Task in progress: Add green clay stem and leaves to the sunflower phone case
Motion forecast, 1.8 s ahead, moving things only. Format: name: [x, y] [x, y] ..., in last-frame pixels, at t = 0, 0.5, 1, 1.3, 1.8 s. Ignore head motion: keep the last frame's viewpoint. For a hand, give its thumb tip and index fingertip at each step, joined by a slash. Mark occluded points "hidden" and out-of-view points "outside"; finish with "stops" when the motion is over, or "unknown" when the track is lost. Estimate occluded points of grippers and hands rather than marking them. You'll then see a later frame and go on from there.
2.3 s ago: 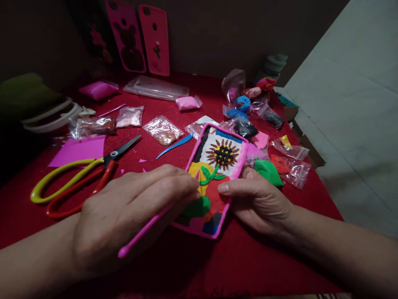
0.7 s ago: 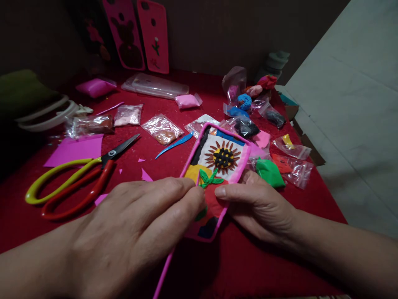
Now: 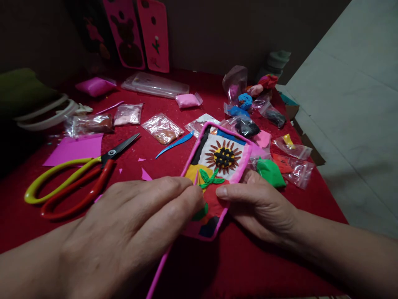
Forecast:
pink clay sculpting tool: [169, 249] [171, 252] [168, 258] [167, 252] [164, 252]
left hand: [155, 225]/[194, 194] [154, 226]/[197, 197] [155, 230]/[196, 200] [155, 227]/[195, 199] [147, 223]/[191, 199]
right hand: [210, 195]/[201, 146] [210, 195]/[200, 153] [211, 195]/[199, 151] [212, 195]/[201, 153] [211, 196]/[207, 166]

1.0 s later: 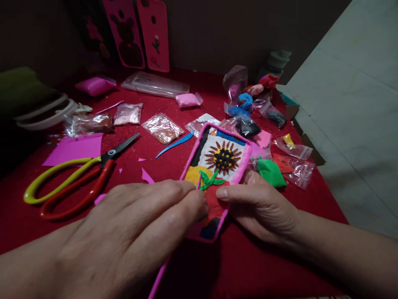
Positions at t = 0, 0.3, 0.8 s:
left hand: [155, 231]/[196, 201] [155, 228]/[195, 199] [146, 224]/[191, 200]
right hand: [211, 196]/[199, 151] [212, 196]/[201, 153] [211, 196]/[207, 166]

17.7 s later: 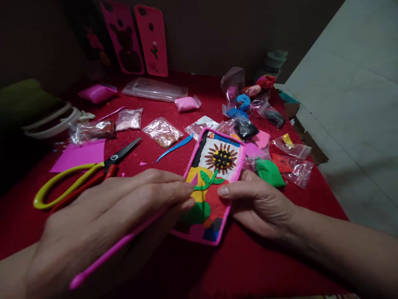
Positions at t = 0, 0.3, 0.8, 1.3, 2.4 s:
pink clay sculpting tool: [140, 230] [157, 235] [166, 245] [167, 253] [164, 253]
left hand: [174, 201]/[191, 194] [175, 211]/[198, 199] [166, 233]/[195, 201] [176, 266]/[200, 203] [169, 240]/[198, 201]
right hand: [215, 195]/[204, 153] [214, 196]/[204, 156] [214, 197]/[212, 173] stops

